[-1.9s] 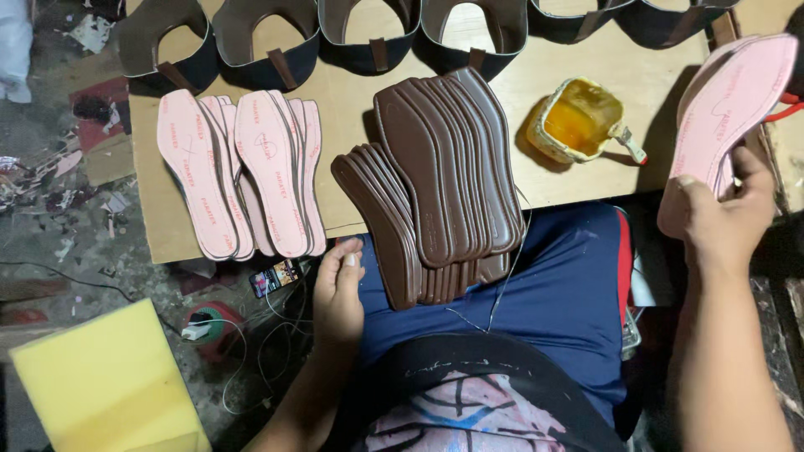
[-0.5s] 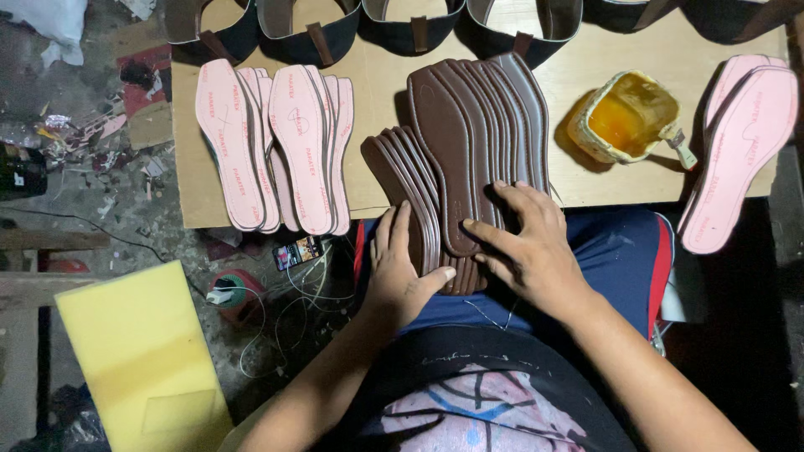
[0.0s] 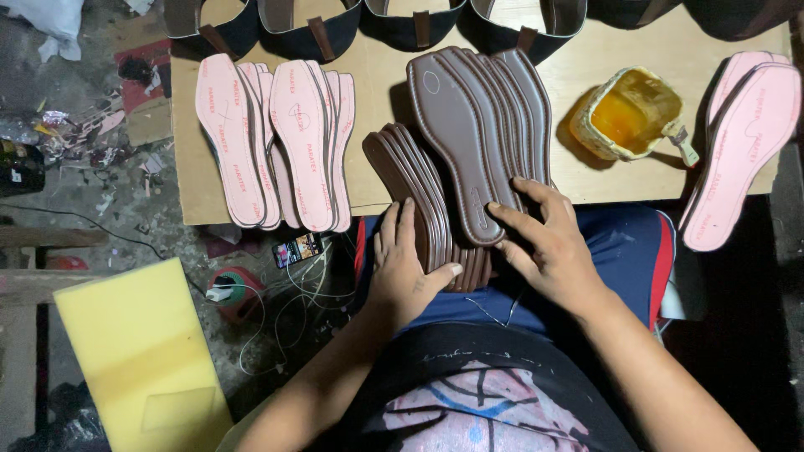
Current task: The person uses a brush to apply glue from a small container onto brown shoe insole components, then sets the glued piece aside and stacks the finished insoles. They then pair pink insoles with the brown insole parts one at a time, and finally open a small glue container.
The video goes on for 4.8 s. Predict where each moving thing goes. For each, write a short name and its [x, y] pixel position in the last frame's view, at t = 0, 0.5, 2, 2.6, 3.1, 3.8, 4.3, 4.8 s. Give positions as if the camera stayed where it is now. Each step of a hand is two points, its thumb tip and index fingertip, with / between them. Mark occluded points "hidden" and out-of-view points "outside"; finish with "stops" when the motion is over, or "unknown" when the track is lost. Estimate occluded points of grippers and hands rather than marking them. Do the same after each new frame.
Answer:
bunch of brown and pink insoles: [460, 148] [462, 150] [463, 215] [489, 211] [487, 207] [768, 122] stops
bunch of brown and pink insoles: [509, 136] [509, 136] [509, 136] [509, 136] [509, 136] [509, 136] [465, 141] [468, 140]
left hand: [452, 270]/[404, 202] [434, 269]/[394, 200] [451, 256]/[457, 213] [432, 241]/[460, 221] [447, 242]/[472, 224] [431, 247]/[423, 218] [464, 229]/[457, 193] [473, 224]/[455, 185]
right hand: [503, 249]/[496, 206] [505, 248]/[497, 205] [486, 265]/[513, 197] [542, 236]/[542, 197] [522, 256]/[521, 197] [792, 132]/outside [529, 232]/[537, 205] [500, 239]/[512, 205]

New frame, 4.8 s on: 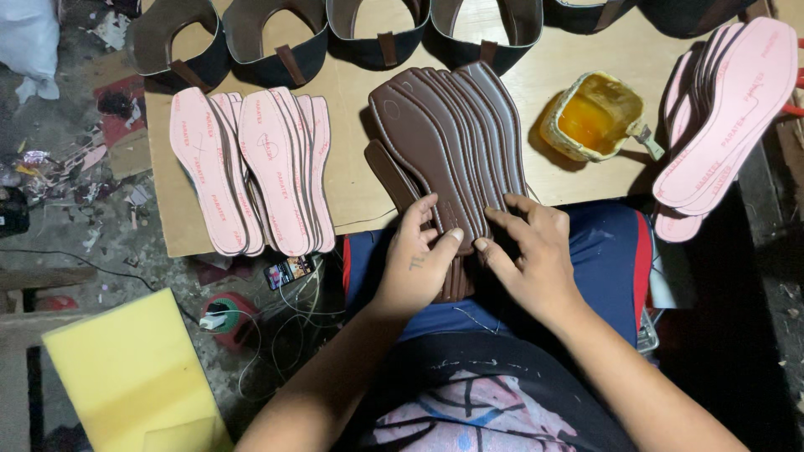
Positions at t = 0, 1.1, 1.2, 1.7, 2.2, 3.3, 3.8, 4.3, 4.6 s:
bunch of brown and pink insoles: [435, 157] [411, 184] [418, 186] [443, 188] [445, 189] [363, 209] [365, 217] stops
bunch of brown and pink insoles: [391, 176] [391, 176] [391, 176] [391, 176] [391, 176] [391, 176] [391, 176] [391, 176] [425, 217]
left hand: [457, 233]/[437, 196] [429, 259]/[427, 220] [412, 251]/[418, 220] [398, 244]/[421, 231] [434, 268]/[433, 229] [381, 251]/[389, 222] [381, 257]/[395, 224] stops
right hand: [483, 246]/[492, 212] [455, 268]/[452, 239] [458, 267]/[455, 247] [473, 259]/[467, 234] [455, 284]/[450, 241] [497, 247]/[510, 214] [464, 276]/[461, 245] [464, 274]/[463, 239] [459, 267]/[459, 234]

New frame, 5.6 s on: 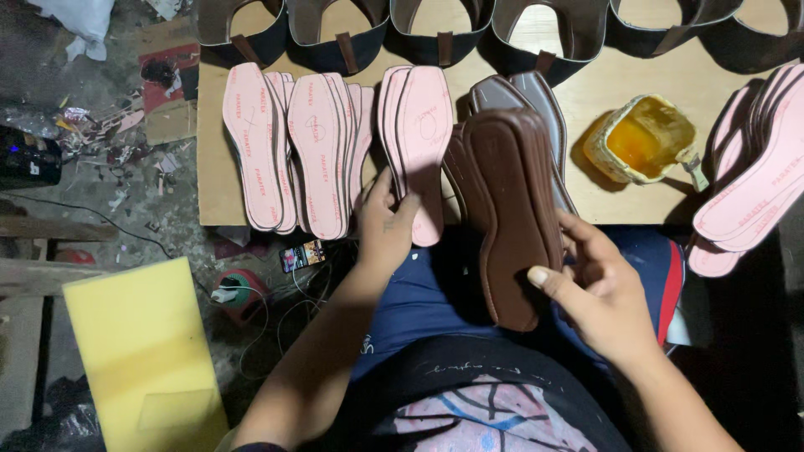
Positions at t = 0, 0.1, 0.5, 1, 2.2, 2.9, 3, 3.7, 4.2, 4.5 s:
bunch of brown and pink insoles: [416, 151] [416, 149] [410, 99] [410, 99] [410, 99] hidden hidden hidden hidden hidden
bunch of brown and pink insoles: [513, 216] [517, 227] [481, 262] [446, 223] [442, 231] [410, 154] stops
bunch of brown and pink insoles: [459, 169] [459, 169] [459, 169] [459, 169] [459, 169] [459, 169] [459, 169] [476, 221] [471, 222] [470, 225]
bunch of brown and pink insoles: [521, 95] [521, 95] [521, 95] [521, 95] [521, 95] [526, 157] [527, 157] [527, 177] [533, 183] [527, 182]
left hand: [417, 193]/[396, 163] [412, 190]/[384, 165] [426, 261]/[500, 278] [443, 265]/[465, 223] [472, 263]/[463, 217] [410, 197]/[368, 162] [447, 234]/[435, 202] [476, 257]/[479, 238] stops
right hand: [541, 279]/[556, 217] [545, 293]/[559, 235] [531, 271]/[527, 238] [541, 252]/[544, 231] [473, 309]/[477, 255] [540, 233]/[581, 206] [540, 232]/[572, 210] [526, 259]/[523, 235] [564, 242]/[542, 237] [551, 246]/[534, 236]

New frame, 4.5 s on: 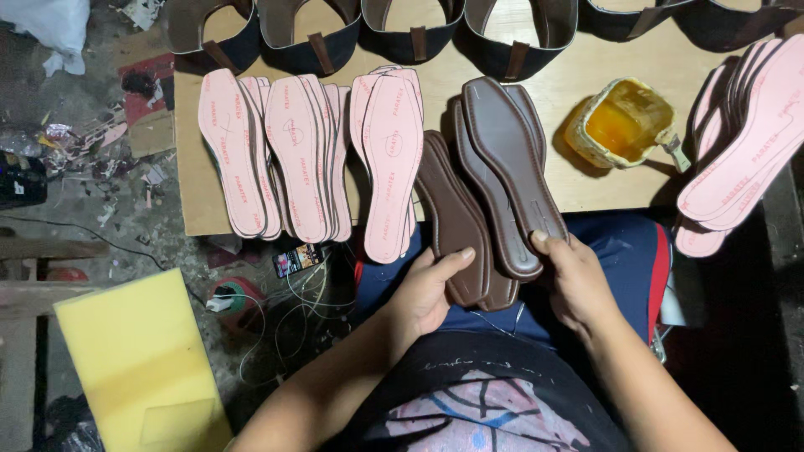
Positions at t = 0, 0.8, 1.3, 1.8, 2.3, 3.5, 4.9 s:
bunch of brown and pink insoles: [457, 220] [466, 220] [468, 228] [468, 272] [403, 300] [456, 226] [442, 235]
bunch of brown and pink insoles: [509, 173] [523, 162] [532, 167] [530, 165] [531, 161] [537, 155] [524, 154]
left hand: [466, 252]/[472, 236] [469, 261]/[465, 230] [462, 269]/[466, 239] [445, 306]/[457, 277] [424, 254]/[403, 215] [475, 263]/[484, 229] [465, 254]/[460, 219]
right hand: [539, 235]/[523, 226] [535, 242]/[572, 193] [549, 256]/[578, 197] [561, 238]/[591, 187] [565, 226]/[603, 193] [520, 266]/[548, 203] [538, 258]/[571, 182]

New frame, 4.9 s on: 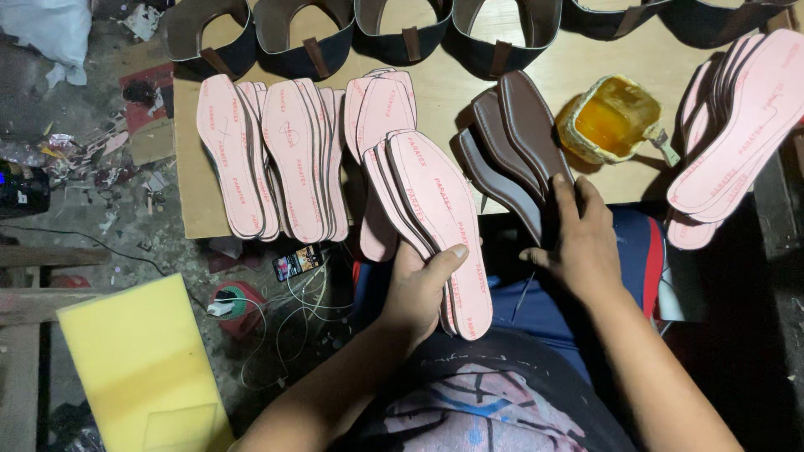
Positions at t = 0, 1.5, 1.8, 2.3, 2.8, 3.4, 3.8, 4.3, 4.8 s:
bunch of brown and pink insoles: [430, 226] [450, 142] [454, 99] stops
bunch of brown and pink insoles: [518, 153] [536, 190] [478, 200] [485, 206] [491, 207] [462, 208] [468, 187] [447, 180] [445, 179]
left hand: [460, 252]/[455, 217] [474, 201]/[442, 164] [475, 229]/[487, 198] [481, 254]/[479, 212] [474, 248]/[483, 222] [480, 250]/[481, 225] [479, 198]/[460, 164] [454, 198]/[422, 157] [450, 197]/[422, 168]
right hand: [534, 256]/[564, 179] [586, 259]/[578, 225] [524, 275]/[521, 234] [513, 281]/[529, 232] [507, 277]/[523, 241] [479, 309]/[479, 241] [508, 262]/[516, 210] [653, 167]/[629, 156] [678, 113]/[651, 128]

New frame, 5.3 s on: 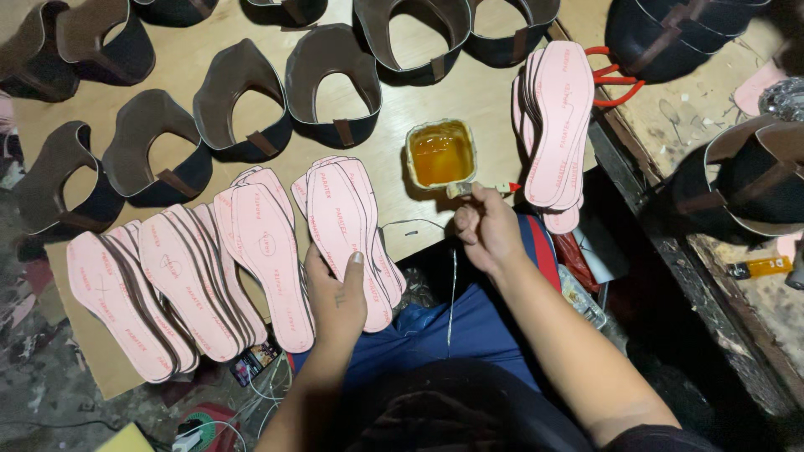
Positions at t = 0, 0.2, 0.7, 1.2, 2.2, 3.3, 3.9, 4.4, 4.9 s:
bunch of brown and pink insoles: [347, 239] [346, 239] [352, 237] [353, 236] [331, 229] [330, 231] [350, 226] [355, 231] [355, 231]
small square glue container: [440, 156] [422, 172] [430, 183] [409, 203] [416, 196] stops
cream brush with red tip: [482, 188] [482, 198] [496, 213] [485, 224] [606, 324] hidden hidden [714, 400] [474, 320]
small glass bottle with white neck: hidden hidden hidden hidden hidden outside outside [626, 331] [397, 315]
wooden brush with orange tip: hidden hidden hidden hidden hidden hidden hidden [668, 343] [423, 315]
left hand: [356, 257]/[329, 236] [356, 258]/[323, 237] [360, 256]/[321, 236] [361, 254]/[324, 234] [350, 286]/[314, 253] unknown
right hand: [472, 167]/[458, 179] [457, 186]/[456, 192] [467, 196]/[460, 194] [472, 204]/[437, 190] [582, 319]/[576, 285] outside unknown

